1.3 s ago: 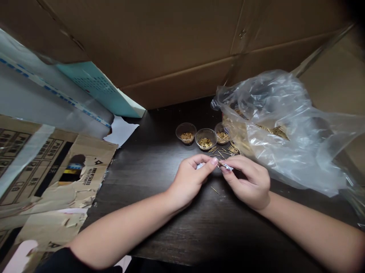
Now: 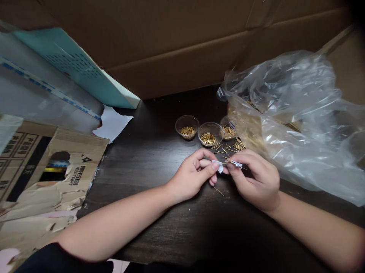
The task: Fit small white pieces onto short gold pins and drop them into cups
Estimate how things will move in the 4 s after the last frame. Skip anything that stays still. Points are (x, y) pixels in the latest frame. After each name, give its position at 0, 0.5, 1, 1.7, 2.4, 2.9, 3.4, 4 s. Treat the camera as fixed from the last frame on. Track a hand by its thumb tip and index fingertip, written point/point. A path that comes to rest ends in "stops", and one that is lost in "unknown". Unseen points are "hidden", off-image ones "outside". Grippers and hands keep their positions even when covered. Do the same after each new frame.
folded white paper scrap: (218, 166) (219, 166) (218, 168) (210, 167) stops
thin gold pin: (226, 162) (226, 162) (224, 164) (226, 159) (221, 169) (221, 168) (226, 162) (222, 167)
small gold pin tip: hidden hidden hidden (217, 167) (217, 169) (216, 168) (222, 159) (218, 165)
left hand: (225, 165)/(216, 165) (223, 165)/(216, 166) (219, 169)/(223, 170) (218, 168)/(212, 173) (218, 169)/(214, 175) (219, 168)/(215, 174) (219, 168)/(216, 173) (219, 167)/(221, 165)
right hand: (228, 165)/(228, 165) (227, 165)/(227, 165) (225, 168)/(223, 168) (231, 163)/(235, 175) (225, 167)/(236, 179) (224, 167)/(235, 179) (232, 167)/(237, 178) (227, 168)/(234, 180)

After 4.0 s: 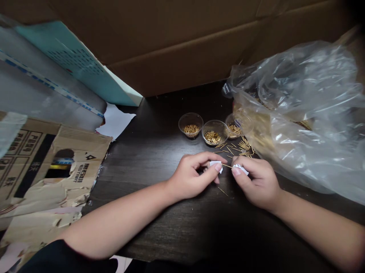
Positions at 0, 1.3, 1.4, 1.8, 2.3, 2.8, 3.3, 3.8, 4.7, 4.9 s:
crumpled white paper scrap: (240, 169) (233, 172) (235, 174) (232, 171) (232, 170) (244, 164) (238, 167) (245, 160) (239, 165) (240, 166)
folded white paper scrap: (217, 165) (217, 173) (216, 170) (217, 173) (219, 173) (223, 169) (224, 170) (217, 168) (219, 169) (220, 172)
thin gold pin: (227, 166) (226, 169) (225, 168) (225, 167) (225, 166) (233, 163) (228, 164) (234, 163) (227, 166) (228, 167)
left hand: (223, 167)/(226, 165) (225, 162)/(219, 167) (224, 159)/(218, 166) (226, 162)/(225, 171) (226, 165)/(228, 174) (228, 166)/(223, 167) (229, 168)/(227, 172) (225, 167)/(220, 173) stops
right hand: (232, 168)/(240, 180) (231, 172)/(225, 167) (231, 173)/(225, 166) (230, 171)/(224, 165) (229, 171)/(226, 166) (236, 166)/(234, 165) (232, 169)/(229, 168) (238, 163)/(239, 171) (234, 168)/(232, 172) (235, 170)/(233, 173)

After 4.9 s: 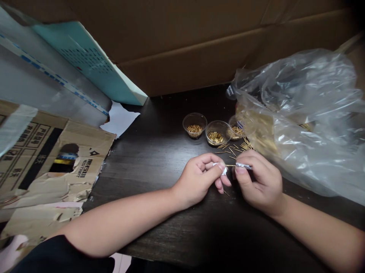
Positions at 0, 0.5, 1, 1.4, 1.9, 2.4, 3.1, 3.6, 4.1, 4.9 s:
crumpled white paper scrap: (243, 165) (243, 166) (242, 168) (243, 170) (243, 174) (245, 170) (245, 169) (245, 166) (241, 166) (239, 168)
thin gold pin: (231, 166) (232, 167) (231, 168) (232, 170) (233, 174) (233, 170) (233, 170) (234, 169) (231, 169) (229, 169)
small gold pin tip: (225, 165) (226, 167) (226, 167) (228, 170) (230, 174) (229, 171) (228, 171) (230, 170) (227, 170) (226, 170)
left hand: (229, 164)/(225, 171) (229, 166)/(226, 172) (230, 168)/(226, 174) (233, 170)/(227, 176) (232, 174)/(229, 180) (233, 170)/(228, 177) (232, 171)/(227, 177) (231, 172)/(231, 176) (229, 173)/(226, 176) (226, 175)/(225, 179)
right hand: (238, 168)/(236, 172) (237, 168)/(235, 171) (237, 170)/(235, 174) (237, 171)/(235, 176) (238, 175)/(236, 181) (239, 172)/(237, 177) (239, 170)/(236, 177) (238, 168)/(237, 175) (235, 168)/(236, 176) (234, 169)/(233, 176)

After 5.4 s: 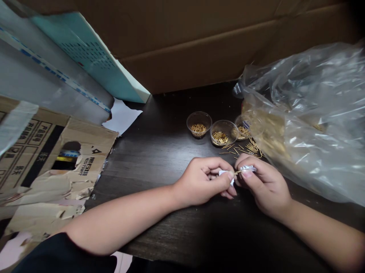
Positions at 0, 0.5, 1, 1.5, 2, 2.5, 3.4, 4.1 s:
crumpled white paper scrap: (248, 168) (250, 169) (247, 172) (244, 172) (242, 169) (244, 172) (243, 164) outside
folded white paper scrap: (226, 176) (227, 175) (225, 175) (225, 176) (224, 173) (221, 166) (217, 165) hidden
thin gold pin: (238, 172) (239, 173) (237, 173) (235, 174) (234, 171) (235, 167) (232, 165) hidden
small gold pin tip: (234, 173) (235, 173) (233, 173) (232, 174) (231, 171) (230, 166) hidden hidden
left hand: (238, 176)/(234, 180) (242, 176)/(235, 179) (237, 180)/(233, 183) (235, 178)/(233, 183) (233, 176)/(233, 179) (234, 172)/(233, 168) (229, 167)/(227, 164) (203, 170)/(204, 170)
right hand: (241, 171)/(242, 181) (243, 172)/(242, 181) (242, 175)/(240, 181) (239, 174)/(238, 181) (238, 172)/(236, 178) (239, 174)/(234, 171) (236, 167)/(235, 170) outside

